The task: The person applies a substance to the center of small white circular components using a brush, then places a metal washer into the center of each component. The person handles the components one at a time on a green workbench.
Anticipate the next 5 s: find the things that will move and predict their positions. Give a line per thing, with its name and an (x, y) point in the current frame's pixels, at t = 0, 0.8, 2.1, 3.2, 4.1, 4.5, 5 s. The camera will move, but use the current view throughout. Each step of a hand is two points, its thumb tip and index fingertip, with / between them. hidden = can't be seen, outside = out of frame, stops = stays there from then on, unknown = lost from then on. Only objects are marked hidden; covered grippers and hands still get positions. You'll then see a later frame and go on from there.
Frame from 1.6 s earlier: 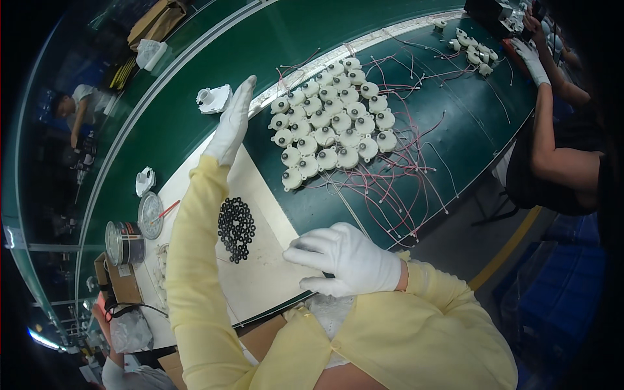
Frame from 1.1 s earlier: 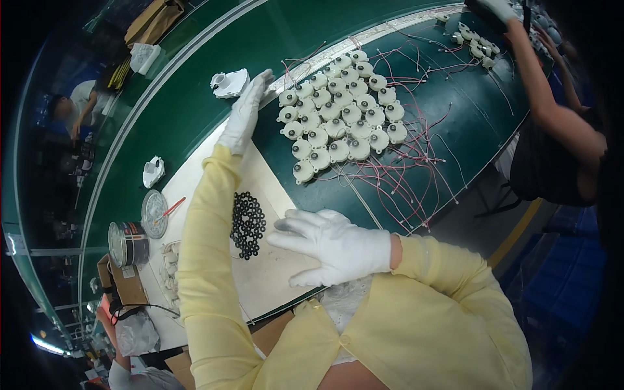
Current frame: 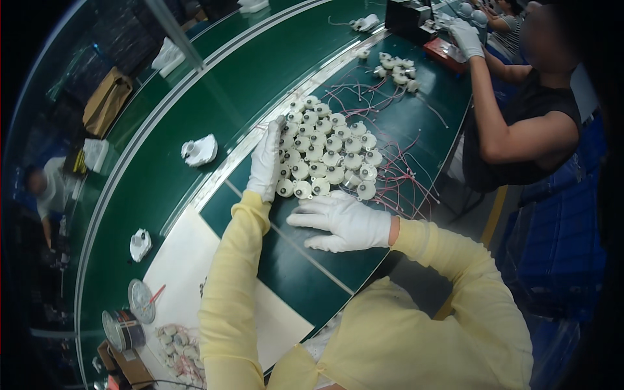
batch of white motors with washers: (325, 151) (351, 119) stops
white round motor with wires: hidden hidden hidden (141, 354) (219, 321) (207, 319) (196, 331)
left hand: (272, 123)/(283, 119) (280, 138)/(280, 123) (176, 371)/(166, 376) (188, 346)/(179, 344) (225, 356)/(213, 354) (235, 357)/(219, 352) (237, 357)/(220, 352)
right hand: (312, 245)/(294, 219) (336, 218)/(326, 202) (155, 336)/(160, 319) (111, 290)/(124, 335) (263, 289)/(244, 280) (243, 288)/(232, 278) (235, 296)/(219, 297)

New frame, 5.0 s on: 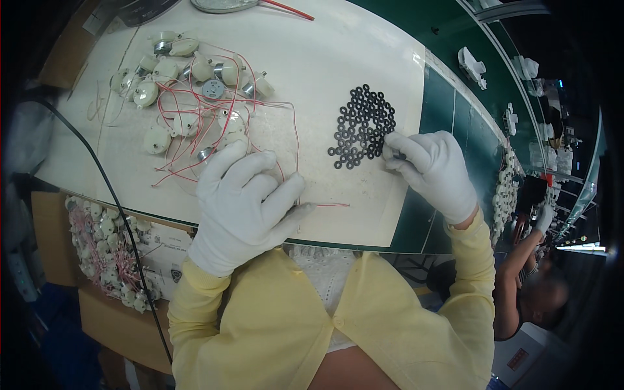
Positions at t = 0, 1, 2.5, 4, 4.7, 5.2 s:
white round motor with wires: (393, 154) (398, 174) (453, 123) stops
white round motor with wires: hidden (287, 209) (369, 257) (406, 175) (390, 160) (394, 176)
left hand: (292, 207)/(297, 183) (300, 203)/(276, 191) (374, 248)/(378, 194) (302, 166)/(290, 159) (292, 197)/(286, 186) (292, 197)/(286, 185)
right hand: (396, 160)/(394, 142) (402, 185)/(408, 173) (331, 256)/(347, 212) (406, 168)/(401, 149) (395, 164)/(395, 146) (405, 180)/(403, 169)

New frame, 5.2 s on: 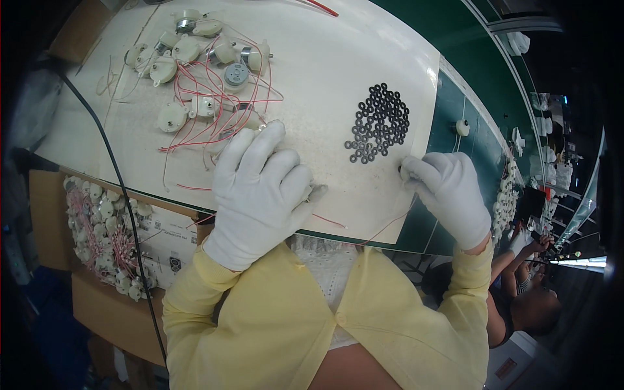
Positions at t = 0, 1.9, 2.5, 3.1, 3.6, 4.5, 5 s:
white round motor with wires: (407, 174) (465, 157) stops
white round motor with wires: hidden (289, 133) (419, 266) (450, 227) (432, 200) (405, 165) (394, 155)
white round motor with wires: hidden (265, 157) (265, 157) (265, 157) (265, 157) (298, 192) (303, 199)
left hand: (304, 188)/(301, 175) (279, 55)/(276, 33) (293, 94)/(301, 64) (407, 262)/(431, 219) (403, 240)/(420, 220) (306, 184)/(302, 163) (313, 201)/(320, 171)
right hand: (414, 180)/(413, 169) (472, 201)/(431, 231) (508, 291)/(490, 279) (576, 250)/(564, 278) (574, 261)/(567, 277) (408, 161)/(398, 149) (395, 162)/(396, 144)

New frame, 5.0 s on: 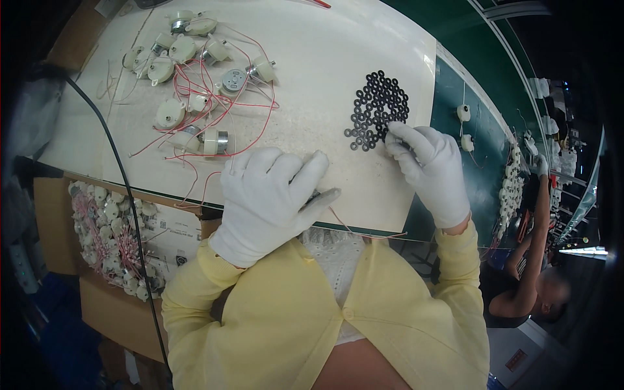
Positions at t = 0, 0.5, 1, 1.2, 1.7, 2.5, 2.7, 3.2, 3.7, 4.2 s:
white round motor with wires: (395, 142) (399, 161) (426, 146) (425, 145) (455, 127) stops
white round motor with wires: (305, 191) (311, 198) (304, 197) (301, 196) (352, 180) (415, 162) (412, 164) (410, 173) (409, 164) (391, 154)
left hand: (315, 192)/(320, 161) (313, 193)/(321, 161) (307, 194)/(320, 161) (306, 194)/(321, 162) (387, 233)/(405, 225) (278, 87)/(285, 63) (281, 101)/(288, 83) (289, 130)/(296, 112) (304, 141)/(300, 127) (314, 142)/(305, 126)
right hand: (396, 150)/(396, 131) (397, 169)/(403, 154) (443, 151)/(447, 138) (428, 158)/(432, 144) (454, 182)/(402, 159) (398, 158)/(408, 148) (383, 179)/(396, 156) (398, 190)/(406, 160) (413, 161)/(405, 148) (394, 159)/(391, 136)

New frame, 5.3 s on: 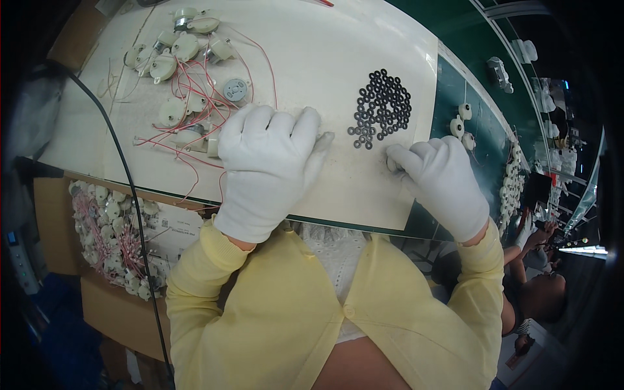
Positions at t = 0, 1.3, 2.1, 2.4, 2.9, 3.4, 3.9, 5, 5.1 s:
white round motor with wires: (468, 141) (468, 141) (468, 141) (470, 139) (473, 126) stops
white round motor with wires: (394, 164) (447, 137) (447, 137) (447, 137) (447, 137) (455, 142) (465, 140) stops
left hand: (315, 138)/(312, 120) (323, 162)/(338, 138) (321, 164)/(335, 140) (321, 163)/(335, 139) (326, 165)/(334, 141) (326, 165)/(334, 142) (329, 173)/(342, 143) (296, 120)/(300, 106) (297, 123)/(295, 108)
right hand: (412, 168)/(398, 156) (469, 152)/(481, 138) (477, 160)/(481, 150) (471, 146)/(478, 133) (475, 145)/(483, 133) (451, 152)/(454, 147) (463, 162)/(470, 147) (426, 164)/(419, 155) (418, 161)/(412, 149)

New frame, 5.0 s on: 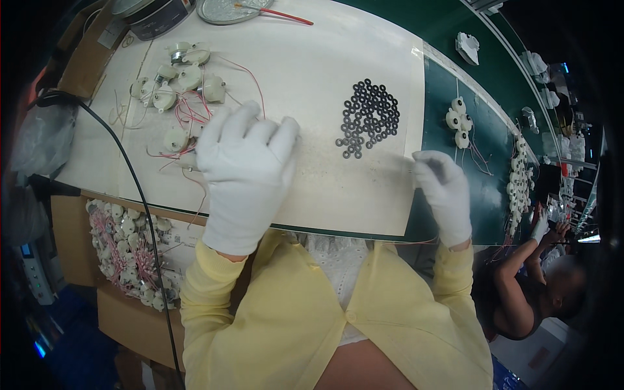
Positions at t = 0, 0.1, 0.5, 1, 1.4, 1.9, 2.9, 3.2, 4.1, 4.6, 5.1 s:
white round motor with wires: (413, 171) (410, 169) (402, 162) (387, 151) (378, 144) (394, 173) (430, 171) (425, 174) (451, 133) stops
white round motor with metal back: hidden hidden hidden hidden hidden (297, 184) (309, 194) (308, 195) (402, 177) (415, 213) (411, 159)
white round motor with metal back: (215, 162) (215, 162) (215, 162) (215, 162) (215, 162) (215, 162) (215, 162) (215, 162) (215, 162) (223, 162) (232, 162)
left hand: (284, 138)/(285, 124) (285, 140)/(280, 126) (277, 143)/(276, 129) (292, 157)/(290, 130) (289, 172)/(288, 135) (296, 186)/(296, 153) (308, 195)/(316, 169) (308, 194)/(317, 169) (348, 225)/(351, 218) (226, 158)/(226, 139) (265, 186)/(276, 167)
right hand: (420, 167)/(412, 159) (411, 165)/(405, 153) (409, 161)/(401, 147) (387, 155)/(387, 139) (377, 155)/(380, 138) (396, 180)/(401, 167) (432, 174)/(440, 165) (420, 180)/(431, 173) (436, 216)/(405, 163) (426, 173)/(387, 196) (401, 183)/(392, 180)

